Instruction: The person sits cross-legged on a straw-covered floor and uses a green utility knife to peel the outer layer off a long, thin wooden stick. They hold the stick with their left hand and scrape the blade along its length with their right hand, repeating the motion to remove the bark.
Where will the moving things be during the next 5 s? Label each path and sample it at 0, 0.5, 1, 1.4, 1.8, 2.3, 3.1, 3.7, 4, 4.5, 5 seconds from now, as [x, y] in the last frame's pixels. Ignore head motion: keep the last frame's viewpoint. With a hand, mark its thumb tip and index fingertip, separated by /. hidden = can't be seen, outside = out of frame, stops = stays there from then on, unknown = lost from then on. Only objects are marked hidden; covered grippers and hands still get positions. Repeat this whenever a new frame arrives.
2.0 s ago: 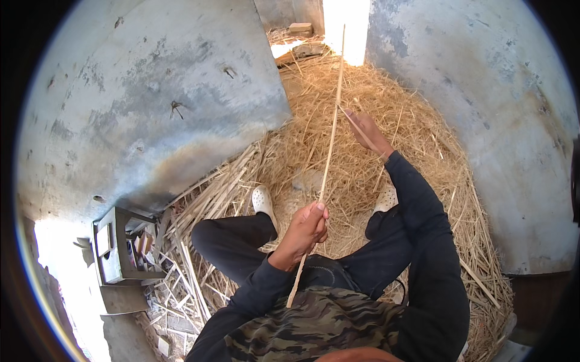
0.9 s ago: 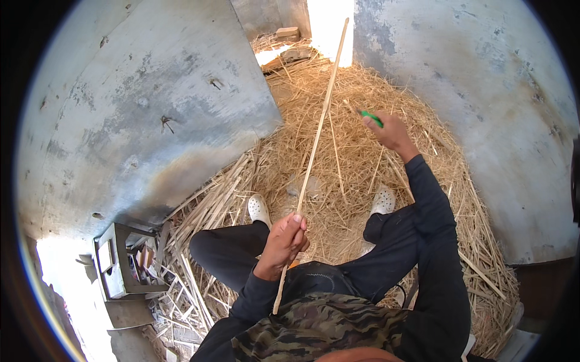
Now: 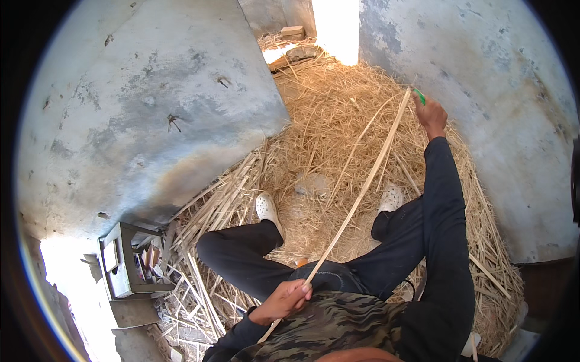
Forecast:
long thin wooden stick: [355, 206] [308, 181] [322, 174] [319, 173] [325, 178] [328, 178] [345, 140] [329, 151] [330, 156] [344, 171] [318, 198]
green utility knife: [420, 97] [398, 121] [341, 151] [339, 155] [345, 143] [350, 118] [381, 126] [350, 163] [357, 136] [380, 102] [428, 110]
left hand: [309, 285]/[308, 298] [298, 231]/[304, 243] [317, 193]/[327, 205] [314, 191]/[323, 203] [321, 200]/[331, 213] [325, 201]/[333, 213] [337, 184]/[345, 195] [320, 201]/[329, 212] [319, 212]/[327, 223] [320, 238]/[326, 249] [294, 267]/[299, 276]
right hand: [418, 94]/[427, 100] [385, 117]/[404, 132] [328, 160]/[352, 157] [326, 163]/[349, 162] [332, 155]/[358, 149] [340, 124]/[362, 124] [372, 132]/[385, 131] [342, 176]/[362, 156] [347, 147]/[366, 136] [371, 105]/[381, 105] [418, 101]/[428, 122]

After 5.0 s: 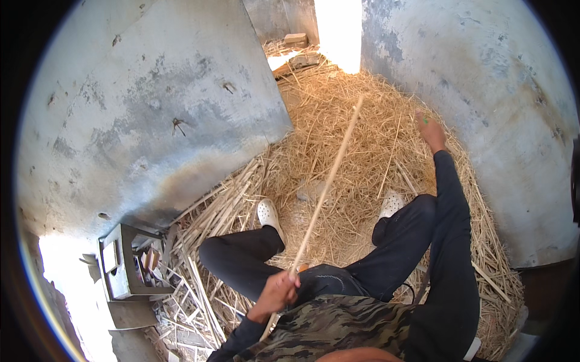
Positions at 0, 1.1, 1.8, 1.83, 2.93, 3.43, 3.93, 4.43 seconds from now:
long thin wooden stick: [317, 210] [323, 183] [320, 186] [321, 187] [321, 190] [312, 165] [332, 190] [326, 156]
green utility knife: [426, 121] [342, 151] [348, 133] [352, 132] [375, 109] [338, 154] [356, 141] [372, 130]
left hand: [293, 276]/[298, 285] [320, 209]/[328, 219] [312, 211]/[320, 220] [307, 217]/[314, 227] [317, 232]/[320, 243] [312, 225]/[319, 232] [328, 247]/[331, 254] [317, 209]/[325, 217]
right hand: [416, 113]/[425, 133] [330, 162]/[353, 152] [339, 140]/[357, 131] [357, 129]/[371, 129] [370, 122]/[379, 125] [331, 159]/[347, 152] [364, 112]/[372, 114] [363, 132]/[376, 141]

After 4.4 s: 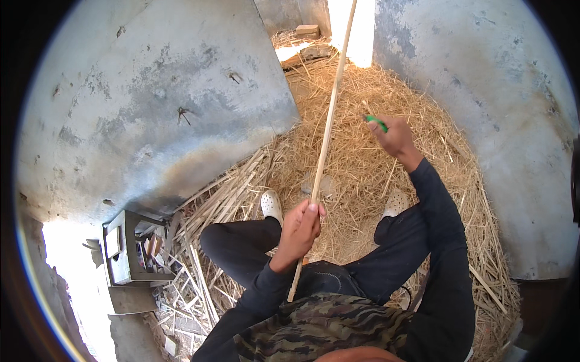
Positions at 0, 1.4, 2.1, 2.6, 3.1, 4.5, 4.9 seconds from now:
long thin wooden stick: [324, 149] [318, 165] [324, 175] [304, 183] [327, 166] [316, 184] [327, 194]
green utility knife: [377, 123] [333, 169] [350, 134] [407, 112] [349, 140] [341, 162] [364, 119]
left hand: [312, 204]/[321, 213] [319, 188]/[322, 198] [318, 221]/[320, 232] [297, 229]/[303, 239] [315, 207]/[323, 221] [303, 234]/[307, 248] [310, 252]/[308, 265]
right hand: [367, 125]/[381, 135] [320, 184]/[349, 165] [343, 135]/[365, 133] [397, 105]/[408, 122] [338, 146]/[358, 143] [333, 167]/[352, 161] [356, 124]/[375, 124]

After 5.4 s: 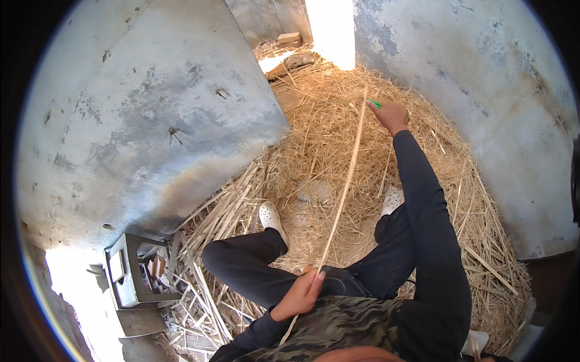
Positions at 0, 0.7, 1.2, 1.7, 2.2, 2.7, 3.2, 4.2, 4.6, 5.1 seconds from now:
long thin wooden stick: [339, 213] [319, 147] [332, 149] [316, 153] [330, 171] [321, 161] [333, 178] [332, 186] [309, 149] [319, 153]
green utility knife: [376, 104] [366, 115] [354, 120] [335, 169] [352, 125] [333, 171] [363, 115] [358, 133] [356, 141] [332, 180]
left hand: [320, 280]/[318, 287] [316, 208]/[320, 219] [326, 211]/[334, 208] [312, 184]/[325, 186] [323, 203]/[332, 208] [316, 204]/[325, 208] [323, 231]/[330, 234] [315, 248]/[322, 253] [300, 222]/[312, 224] [305, 201]/[319, 208]
right hand: [377, 103]/[391, 114] [362, 119]/[364, 137] [336, 121]/[341, 131] [325, 178]/[348, 169] [339, 134]/[362, 141] [324, 172]/[346, 168] [347, 122]/[370, 129] [380, 100]/[393, 118] [347, 144]/[367, 149] [319, 196]/[347, 180]

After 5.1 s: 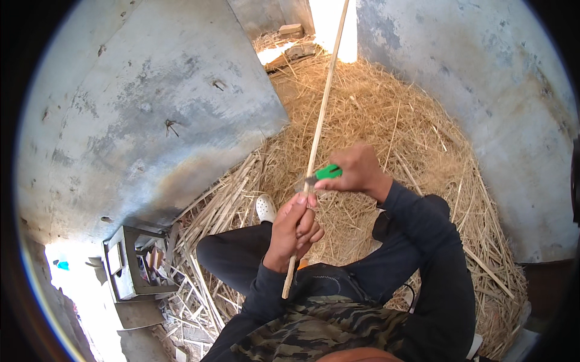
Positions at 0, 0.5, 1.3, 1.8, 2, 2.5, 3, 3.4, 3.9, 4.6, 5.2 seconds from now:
long thin wooden stick: [315, 145] [315, 151] [352, 184] [306, 133] [325, 146] [343, 187] [344, 190] [337, 180] [335, 179] [322, 185] [318, 186]
green utility knife: [328, 173] [328, 168] [343, 149] [352, 138] [342, 146] [401, 83] [396, 96] [368, 104] [366, 114] [357, 116] [412, 92]
left hand: [299, 194]/[313, 202] [302, 193]/[313, 202] [320, 241]/[325, 254] [300, 194]/[310, 202] [306, 209]/[318, 218] [303, 268]/[311, 277] [303, 268]/[309, 275] [320, 241]/[321, 236] [332, 188]/[333, 194] [323, 190]/[321, 195] [318, 192]/[320, 198]
right hand: [314, 189]/[344, 173] [315, 178]/[347, 165] [388, 86]/[399, 102] [342, 140]/[364, 143] [329, 161]/[353, 150] [393, 80]/[400, 95] [385, 86]/[384, 104] [356, 100]/[355, 117] [351, 112]/[361, 133] [339, 119]/[344, 132] [399, 93]/[403, 105]

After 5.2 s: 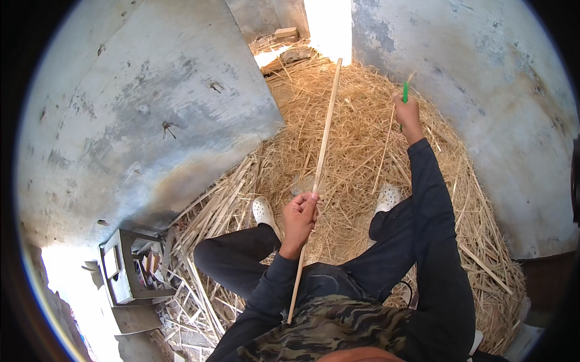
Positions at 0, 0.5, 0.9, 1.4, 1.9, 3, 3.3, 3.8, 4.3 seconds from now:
long thin wooden stick: [315, 188] [317, 188] [309, 188] [306, 188] [317, 197] [330, 208] [301, 200] [311, 196] [303, 194]
green utility knife: [405, 95] [344, 130] [412, 97] [326, 161] [358, 116] [381, 100] [396, 111] [338, 138] [324, 163]
left hand: [315, 194]/[317, 200] [316, 193]/[317, 198] [309, 193]/[311, 196] [306, 180]/[316, 178] [315, 207]/[324, 206] [326, 240]/[333, 234] [299, 226]/[306, 220] [306, 208]/[312, 201] [307, 210]/[306, 202]
right hand: [393, 96]/[396, 108] [332, 138]/[337, 146] [400, 95]/[397, 102] [315, 171]/[340, 162] [340, 124]/[353, 130] [376, 94]/[390, 108] [385, 103]/[402, 123] [321, 157]/[348, 155] [312, 175]/[339, 163]

